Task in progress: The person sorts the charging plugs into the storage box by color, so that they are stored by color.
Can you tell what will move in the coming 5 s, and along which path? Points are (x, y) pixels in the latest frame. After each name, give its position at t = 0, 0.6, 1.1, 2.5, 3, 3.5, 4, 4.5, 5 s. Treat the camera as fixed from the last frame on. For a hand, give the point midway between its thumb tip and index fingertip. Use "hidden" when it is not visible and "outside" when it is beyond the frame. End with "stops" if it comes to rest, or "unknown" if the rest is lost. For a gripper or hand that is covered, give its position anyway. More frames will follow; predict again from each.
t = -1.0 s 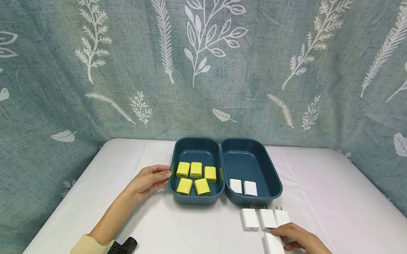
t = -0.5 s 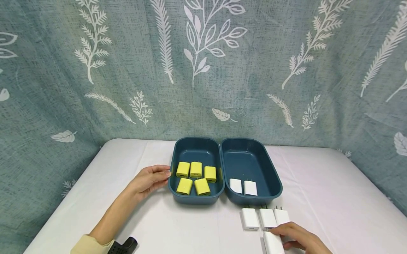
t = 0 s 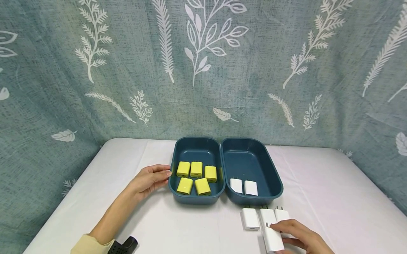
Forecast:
white charging plug: (273, 239) (274, 215) (274, 199) (270, 179) (265, 183) (265, 188) stops
right hand: (274, 233) (276, 212) (277, 196) (271, 177) (265, 180) (265, 183) (265, 180) (268, 186) (273, 197)

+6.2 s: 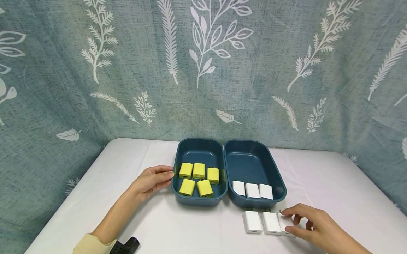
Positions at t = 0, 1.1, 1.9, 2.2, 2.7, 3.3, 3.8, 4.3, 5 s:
white charging plug: (286, 224) (286, 224) (286, 223) (286, 222) (291, 216) (291, 200) (281, 188) (271, 174) (255, 163)
right hand: (285, 218) (289, 221) (286, 219) (288, 220) (294, 212) (296, 201) (286, 189) (276, 175) (260, 163)

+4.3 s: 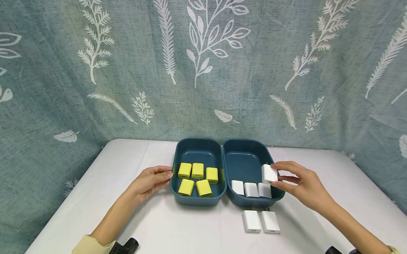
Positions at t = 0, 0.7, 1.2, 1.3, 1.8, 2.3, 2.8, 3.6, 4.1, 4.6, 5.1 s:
white charging plug: (270, 174) (253, 162) (240, 164) (239, 164) (236, 169) (233, 171) stops
right hand: (275, 174) (258, 162) (244, 163) (243, 164) (240, 168) (237, 168) (241, 167) (249, 171) (261, 178) (270, 186) (274, 198)

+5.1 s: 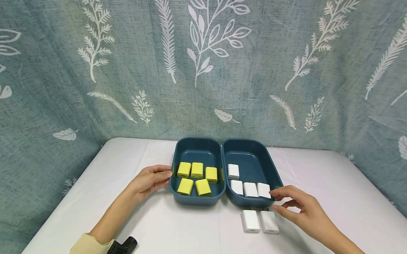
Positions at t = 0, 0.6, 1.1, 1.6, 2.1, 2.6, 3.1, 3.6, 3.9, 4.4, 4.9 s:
white charging plug: (269, 222) (269, 222) (269, 221) (269, 221) (270, 226) (268, 225) (268, 218) (267, 195) (265, 183) (259, 171) (251, 167)
right hand: (274, 198) (271, 213) (270, 219) (271, 219) (271, 223) (271, 222) (271, 217) (271, 196) (269, 182) (261, 169) (253, 166)

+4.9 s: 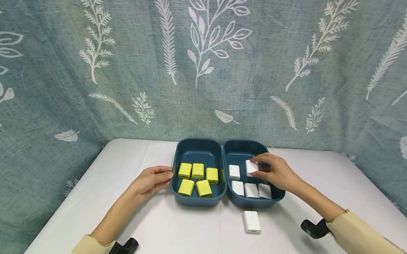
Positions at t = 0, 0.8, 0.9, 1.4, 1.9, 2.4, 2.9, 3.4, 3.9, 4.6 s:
white charging plug: (252, 168) (243, 165) (243, 165) (245, 168) stops
right hand: (254, 167) (246, 164) (245, 163) (245, 164) (246, 163) (252, 166) (259, 175) (268, 192) (264, 211) (256, 222)

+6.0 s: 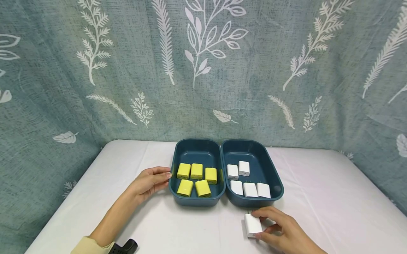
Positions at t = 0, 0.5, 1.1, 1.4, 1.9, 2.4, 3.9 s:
white charging plug: (253, 225) (254, 221) (259, 202) (263, 194) (267, 180) (266, 178) (256, 173)
right hand: (256, 221) (258, 217) (264, 200) (268, 191) (271, 178) (270, 175) (259, 171)

